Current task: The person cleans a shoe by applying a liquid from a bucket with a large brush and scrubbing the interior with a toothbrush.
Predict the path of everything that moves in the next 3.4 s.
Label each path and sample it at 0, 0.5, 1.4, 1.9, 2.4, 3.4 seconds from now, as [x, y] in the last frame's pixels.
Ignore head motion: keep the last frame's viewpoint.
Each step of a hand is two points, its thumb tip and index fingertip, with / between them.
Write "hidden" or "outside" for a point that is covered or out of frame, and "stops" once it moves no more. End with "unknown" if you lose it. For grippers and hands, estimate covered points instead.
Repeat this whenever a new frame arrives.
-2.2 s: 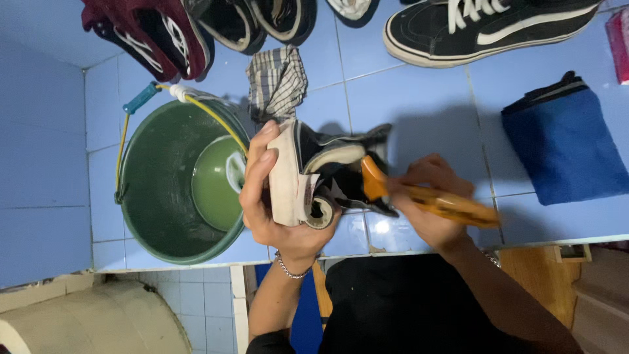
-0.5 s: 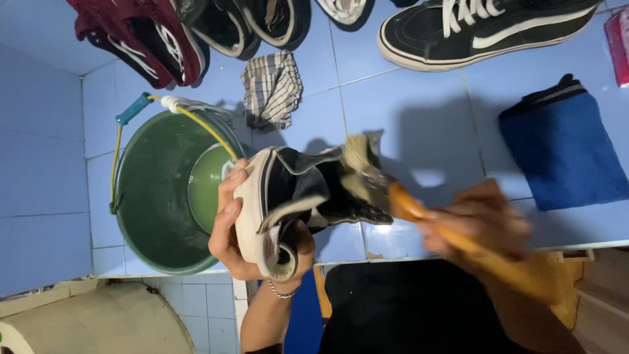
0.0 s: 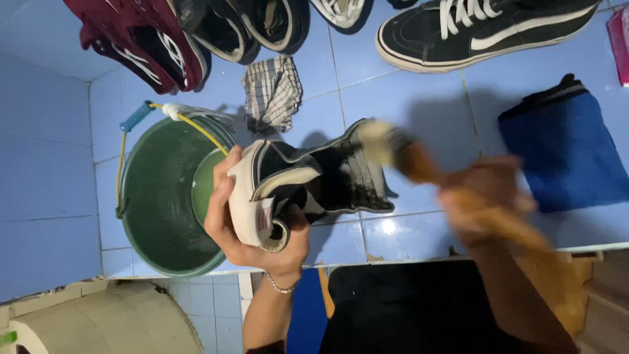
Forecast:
black high-top sneaker without laces: [300, 187] [292, 196] [314, 231] [316, 231] [316, 234] [334, 216]
large orange-handled paintbrush: [447, 184] [465, 210] [389, 211] [382, 214] [382, 220] [496, 216]
left hand: [293, 213]/[232, 190] [294, 243]/[226, 217] [278, 321]/[258, 303] [280, 320]/[262, 303] [285, 311]/[270, 303] [295, 304]/[290, 293]
right hand: [455, 194]/[471, 203] [472, 210]/[484, 217] [381, 197]/[391, 214] [374, 201]/[384, 217] [355, 196]/[366, 207] [495, 207]/[502, 217]

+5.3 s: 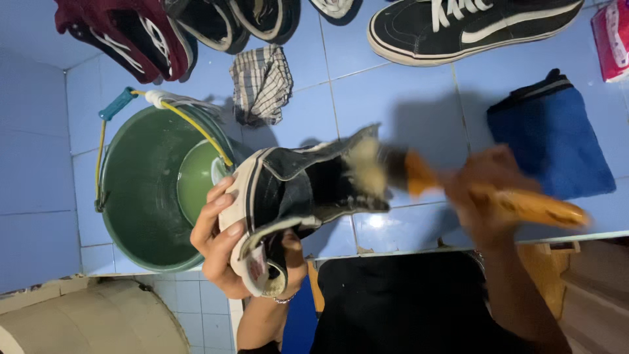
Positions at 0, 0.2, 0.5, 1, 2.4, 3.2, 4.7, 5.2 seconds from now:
black high-top sneaker without laces: [295, 197] [281, 190] [282, 196] [262, 192] [228, 205] [204, 289] [153, 224] [169, 209]
large orange-handled paintbrush: [452, 185] [505, 154] [492, 166] [531, 134] [497, 155] [432, 147] [361, 153] [385, 190]
left hand: [286, 243]/[241, 232] [272, 245]/[223, 233] [234, 256]/[203, 235] [177, 265]/[115, 268] [152, 298]/[106, 253] outside [56, 345]/[33, 334] [71, 340]/[68, 318]
right hand: [503, 186]/[508, 191] [551, 184]/[540, 167] [522, 171]/[518, 163] [521, 139]/[545, 127] [481, 156]/[486, 159] [401, 158]/[398, 160] [349, 190]/[335, 184] [366, 198]/[364, 193]

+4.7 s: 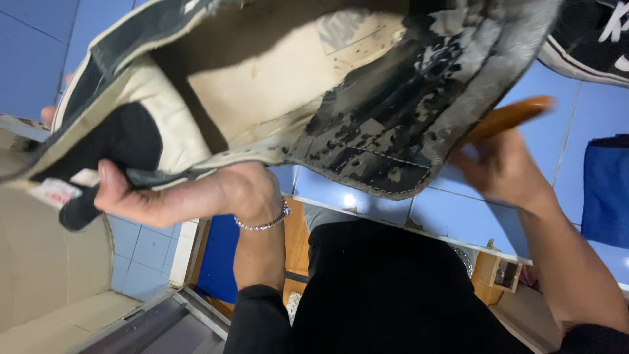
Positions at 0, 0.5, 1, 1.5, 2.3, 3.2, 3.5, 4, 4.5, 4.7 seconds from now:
black high-top sneaker without laces: [275, 88] [287, 81] [295, 83] [290, 80] [286, 95] [302, 103] [318, 107] [373, 132] [421, 150] [442, 162]
large orange-handled paintbrush: [496, 123] [517, 170] [529, 264] [573, 128] hidden [576, 178] [594, 173] [615, 146] outside [626, 222]
left hand: [107, 183]/[81, 155] [118, 185]/[120, 156] [120, 192]/[108, 154] [124, 180]/[109, 148] [108, 202]/[109, 178] [124, 207]/[112, 172] [137, 199]/[126, 162] [179, 161]/[150, 108] [259, 132]/[229, 73] [299, 123]/[287, 57]
right hand: [452, 157]/[441, 144] [485, 170]/[486, 164] [553, 271]/[549, 253] [577, 150]/[577, 141] [447, 103]/[432, 81] [555, 201]/[549, 194] [627, 203]/[616, 187] [626, 151]/[622, 148] [596, 228]/[599, 204] outside

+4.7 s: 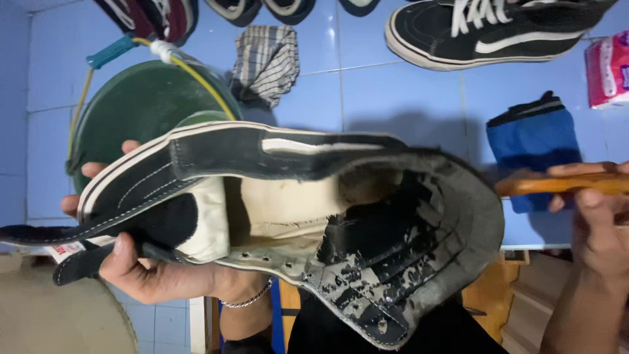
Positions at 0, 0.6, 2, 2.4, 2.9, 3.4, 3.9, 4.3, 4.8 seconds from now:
black high-top sneaker without laces: [285, 216] [322, 224] [380, 182] [383, 154] [385, 155] [388, 151] [377, 156] [378, 152] [377, 149]
large orange-handled paintbrush: [555, 184] [561, 156] [559, 126] stops
left hand: [122, 239]/[71, 206] [188, 221]/[146, 175] [349, 108]/[345, 83] [358, 77]/[348, 89] [354, 75]/[360, 75] [365, 81]/[350, 58] [343, 83]/[340, 58] [349, 82]/[330, 45] [351, 84]/[334, 51]
right hand: [586, 198]/[599, 177] [551, 204]/[585, 194] [400, 175]/[399, 128] [402, 157]/[404, 114] [393, 73]/[397, 95] [401, 83]/[409, 94] [395, 88]/[405, 102] [396, 81]/[404, 100] [407, 75]/[415, 102]

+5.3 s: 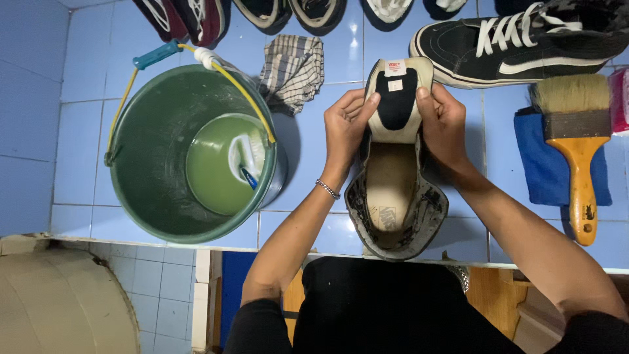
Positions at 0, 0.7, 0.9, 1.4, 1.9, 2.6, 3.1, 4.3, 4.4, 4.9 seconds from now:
black high-top sneaker without laces: [394, 165] [393, 168] [392, 168] [394, 172] [400, 175] [399, 168] [397, 170] [384, 197] stops
green bucket with yellow handle: [195, 154] [195, 154] [195, 154] [195, 154] [195, 154] [195, 154] [195, 154] [199, 163] [210, 158] [232, 151]
blue toothbrush: [250, 178] [250, 178] [250, 178] [250, 178] [250, 178] [250, 178] [250, 178] [250, 178] [250, 178] [261, 196]
left hand: [377, 100]/[376, 92] [365, 117]/[385, 135] [360, 117]/[383, 137] [401, 130]/[410, 124] [409, 142]/[415, 144] [379, 105]/[368, 82] [364, 100]/[356, 65] [108, 266]/[123, 229] [127, 267]/[140, 219] [165, 260]/[163, 216]
right hand: [425, 95]/[415, 108] [437, 119]/[417, 139] [439, 117]/[420, 140] [421, 106]/[416, 116] [428, 107]/[433, 109] [406, 110]/[413, 76] [420, 100]/[425, 68] [200, 136]/[195, 126] [199, 161]/[186, 150] [239, 195]/[247, 182]

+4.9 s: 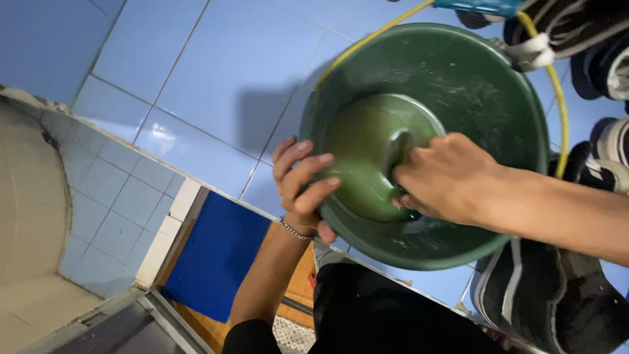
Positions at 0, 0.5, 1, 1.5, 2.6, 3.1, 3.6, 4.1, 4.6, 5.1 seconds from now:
green bucket with yellow handle: [425, 148] [428, 150] [430, 150] [428, 150] [416, 142] [417, 144] [433, 189] [427, 190] [425, 187] [398, 197]
blue toothbrush: [407, 205] [411, 136] [429, 140] [387, 169] [418, 180] [434, 193] [429, 223] [426, 214] [431, 204] [400, 200]
left hand: [329, 246]/[339, 189] [333, 248]/[343, 187] [330, 248]/[342, 187] [331, 247]/[342, 186] [331, 247]/[334, 181] [363, 275]/[335, 198] [373, 301]/[351, 231] [364, 289]/[343, 230] [356, 261]/[342, 228] [343, 314]/[319, 241]
right hand: [398, 196]/[413, 186] [407, 159]/[442, 142] [472, 132]/[499, 121] [459, 183]/[440, 176] [482, 180]/[518, 214] [476, 197]/[500, 209] [490, 216]/[496, 225] [493, 210]/[480, 218] [522, 183]/[474, 183] [495, 209]/[453, 198]

